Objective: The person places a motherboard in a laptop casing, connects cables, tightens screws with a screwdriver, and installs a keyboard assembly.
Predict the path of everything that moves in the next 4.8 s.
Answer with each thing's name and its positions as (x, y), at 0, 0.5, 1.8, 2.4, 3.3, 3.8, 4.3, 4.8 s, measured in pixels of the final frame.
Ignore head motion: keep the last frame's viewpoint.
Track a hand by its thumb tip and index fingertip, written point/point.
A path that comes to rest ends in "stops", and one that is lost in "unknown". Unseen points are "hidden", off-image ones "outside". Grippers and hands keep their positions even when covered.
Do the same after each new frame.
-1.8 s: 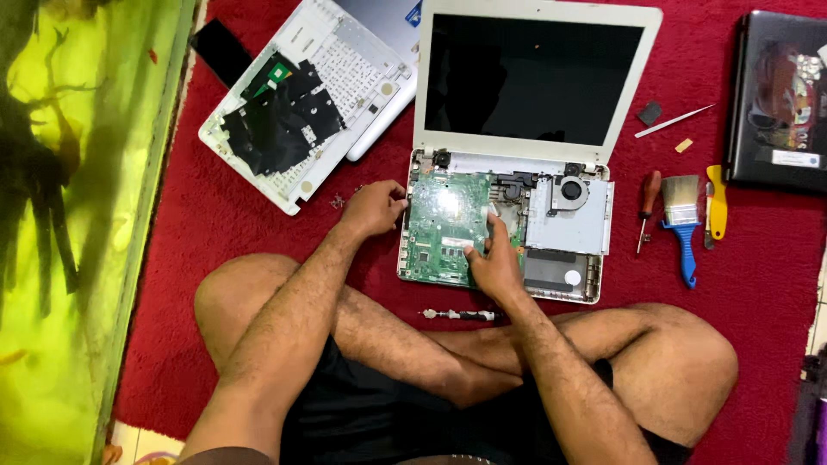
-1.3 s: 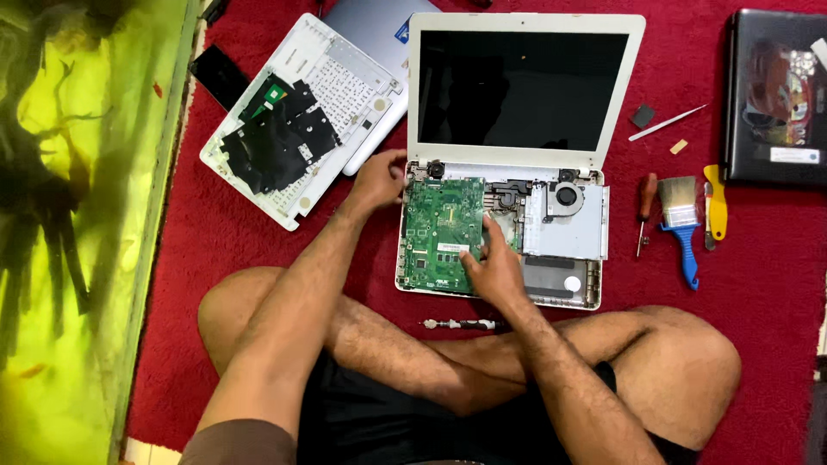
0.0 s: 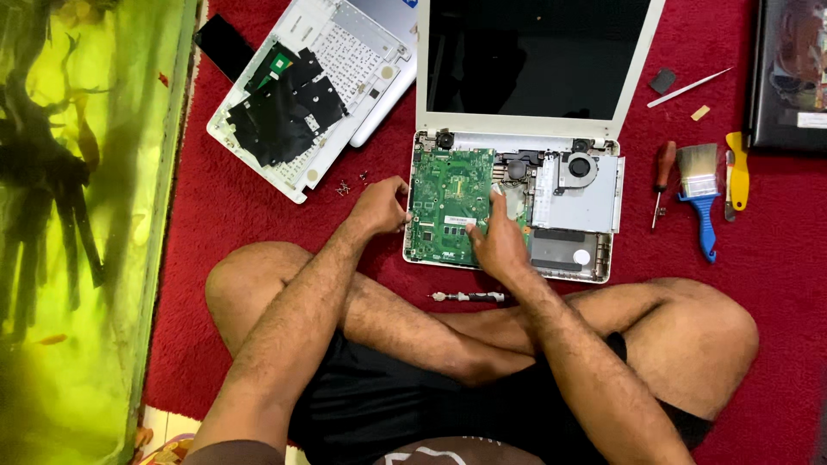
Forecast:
left hand: (411, 219)/(408, 197) (423, 214)/(426, 183) (481, 240)/(489, 233) (478, 239)/(486, 232) (473, 241)/(484, 234) (473, 244)/(481, 218) (471, 245)/(480, 193) (471, 245)/(481, 192)
right hand: (465, 232)/(486, 196) (499, 232)/(496, 212) (485, 265)/(487, 256) (489, 265)/(489, 257) (490, 260)/(489, 253) (498, 209)/(494, 188) (500, 190)/(502, 168) (501, 190)/(501, 169)

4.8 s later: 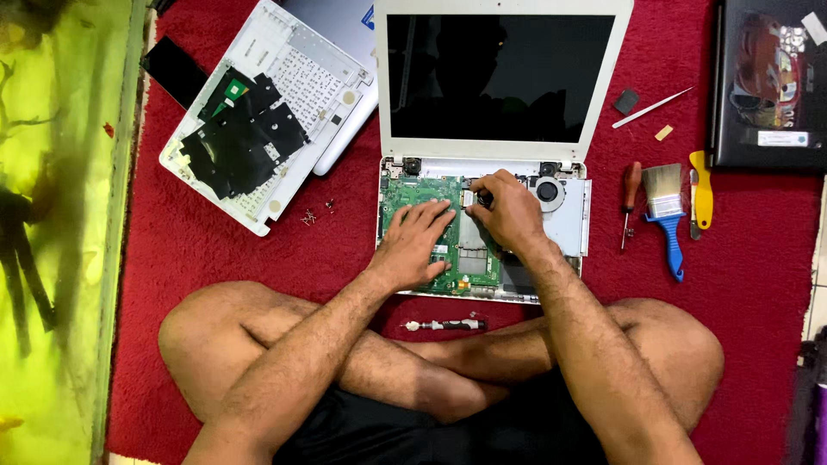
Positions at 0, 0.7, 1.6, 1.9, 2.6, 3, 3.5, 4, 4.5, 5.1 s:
laptop cooling fan: (548, 192) (548, 192) (548, 192) (548, 192) (548, 192) (548, 192) (548, 192) (548, 192) (541, 191) (485, 230)
left hand: (445, 268)/(453, 214) (446, 268)/(452, 214) (453, 253)/(464, 208) (455, 253)/(465, 209) (454, 252)/(467, 205) (455, 252)/(467, 206) (455, 251)/(466, 205) (455, 252)/(467, 206) (454, 250)/(466, 206) (449, 247)/(463, 202)
right hand: (473, 209)/(472, 189) (470, 210)/(469, 191) (470, 182)/(472, 182) (473, 179)/(475, 182) (466, 184)/(468, 182) (467, 182)/(470, 180) (468, 181)/(470, 182) (466, 182)/(468, 182) (527, 205)/(532, 165) (486, 255)/(488, 213)

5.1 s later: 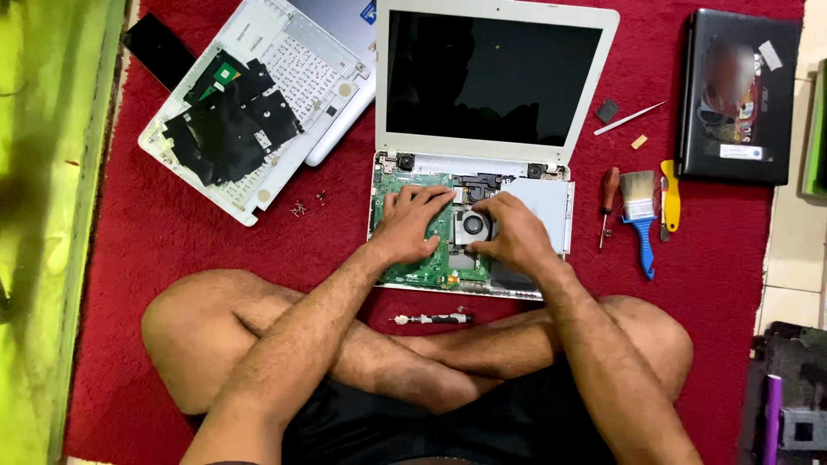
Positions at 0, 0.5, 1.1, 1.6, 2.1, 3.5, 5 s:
left hand: (437, 242)/(452, 198) (440, 236)/(454, 199) (449, 238)/(462, 219) (449, 237)/(469, 218) (425, 210)/(430, 187) (434, 211)/(441, 197) (433, 213)/(436, 186)
right hand: (473, 251)/(476, 209) (465, 245)/(471, 206) (519, 209)/(537, 185) (526, 218)/(566, 202) (527, 206)/(539, 182) (453, 207)/(457, 206) (449, 203)/(452, 201)

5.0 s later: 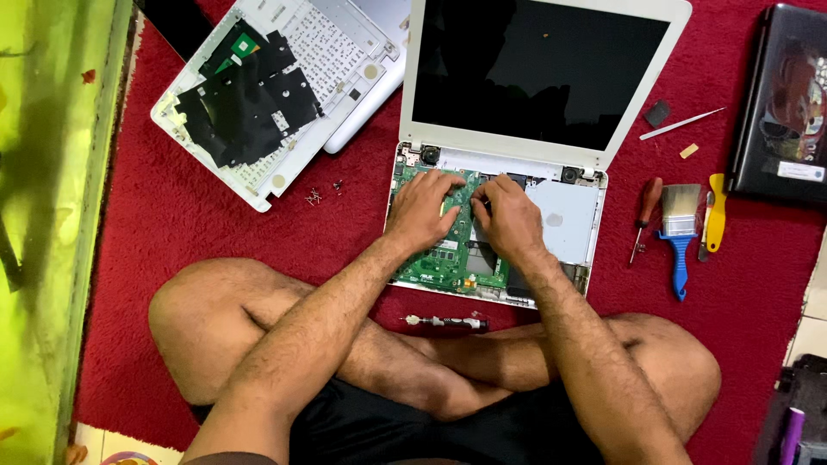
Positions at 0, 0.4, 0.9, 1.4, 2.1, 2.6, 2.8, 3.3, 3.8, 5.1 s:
black and silver precision screwdriver: (445, 322) (445, 322) (445, 322) (445, 322) (445, 322) (445, 322) (445, 322) (445, 322) (440, 314) (489, 246)
left hand: (457, 212)/(462, 184) (457, 211)/(463, 185) (458, 212)/(464, 187) (459, 211)/(467, 189) (451, 213)/(482, 199) (430, 203)/(440, 180) (396, 194)/(402, 171) (328, 186)/(328, 176) (323, 184)/(329, 178) (350, 202)/(345, 197)
right hand: (474, 203)/(477, 201) (475, 208)/(474, 200) (473, 217)/(475, 204) (479, 221)/(474, 202) (632, 225)/(661, 212) (629, 229)/(642, 218) (636, 208)/(650, 212) (703, 230)/(702, 217) (461, 323)/(448, 305) (489, 257)/(494, 248)

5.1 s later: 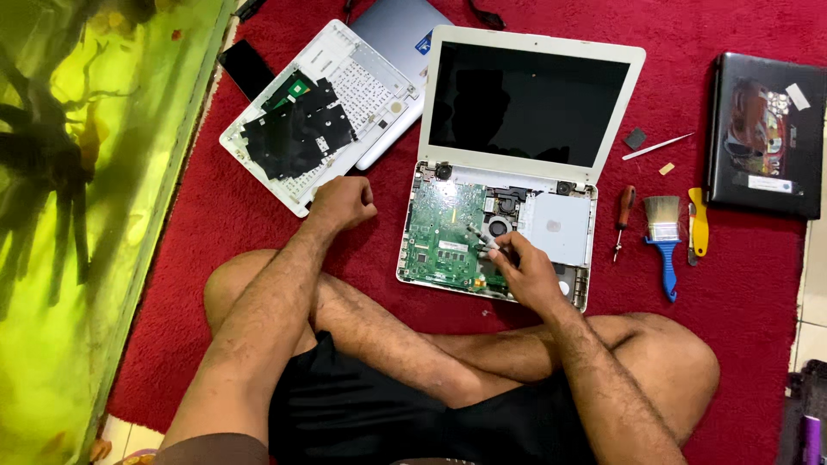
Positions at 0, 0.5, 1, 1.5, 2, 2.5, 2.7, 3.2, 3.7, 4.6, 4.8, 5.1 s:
black and silver precision screwdriver: (492, 245) (473, 172) (449, 171) (449, 176) (451, 178) (450, 177) (447, 175) (441, 180) (446, 186) (454, 214) (499, 218) (501, 239)
left hand: (373, 209)/(369, 205) (384, 198)/(378, 196) (431, 174)/(424, 158) (438, 175)/(426, 159) (431, 190)/(431, 183) (433, 191)/(434, 179) (432, 190)/(432, 181) (428, 190)/(432, 183) (430, 190)/(432, 181) (428, 194)/(441, 187) (429, 193)/(441, 186) (392, 174)/(399, 166)
right hand: (493, 255)/(497, 249) (458, 180)/(462, 170) (442, 184)/(451, 180) (448, 191)/(450, 181) (447, 187)/(447, 177) (448, 190)/(449, 175) (447, 188)/(446, 173) (446, 191)/(441, 173) (452, 195)/(447, 185) (453, 225)/(447, 200) (488, 235)/(485, 206) (506, 259)/(499, 223)

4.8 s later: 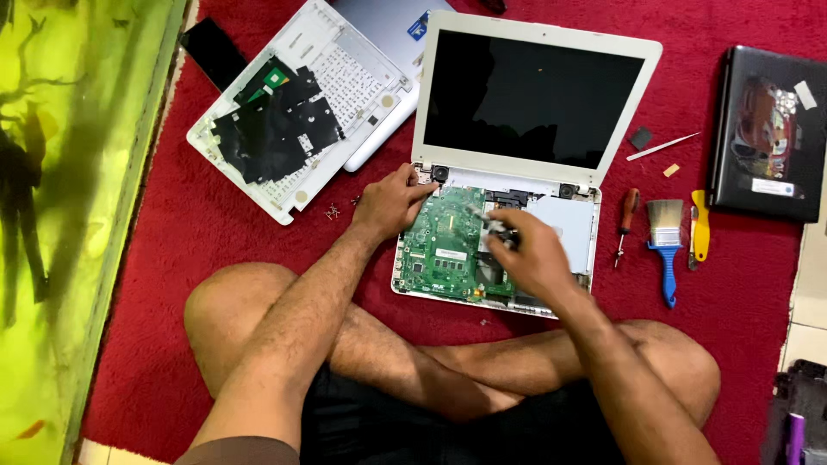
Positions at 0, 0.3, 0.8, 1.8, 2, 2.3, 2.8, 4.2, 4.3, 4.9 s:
black and silver precision screwdriver: (501, 231) (505, 256) (494, 244) (499, 228) (504, 229) (499, 234) (500, 229) (512, 214) (518, 202) (467, 173)
left hand: (424, 200)/(437, 191) (384, 179)/(391, 169) (356, 200)/(354, 195) (354, 192)/(345, 197) (381, 196)/(374, 201) (442, 228)/(444, 225) (448, 223)/(445, 218) (444, 212)/(440, 212) (433, 188)/(435, 203) (422, 186)/(429, 185)
right hand: (489, 248)/(486, 217) (509, 276)/(503, 239) (509, 249)/(495, 238) (520, 243)/(509, 228) (510, 241)/(513, 222) (506, 234)/(506, 225) (512, 228)/(511, 223) (511, 218)/(522, 204) (511, 203)/(524, 192) (465, 171)/(470, 163)

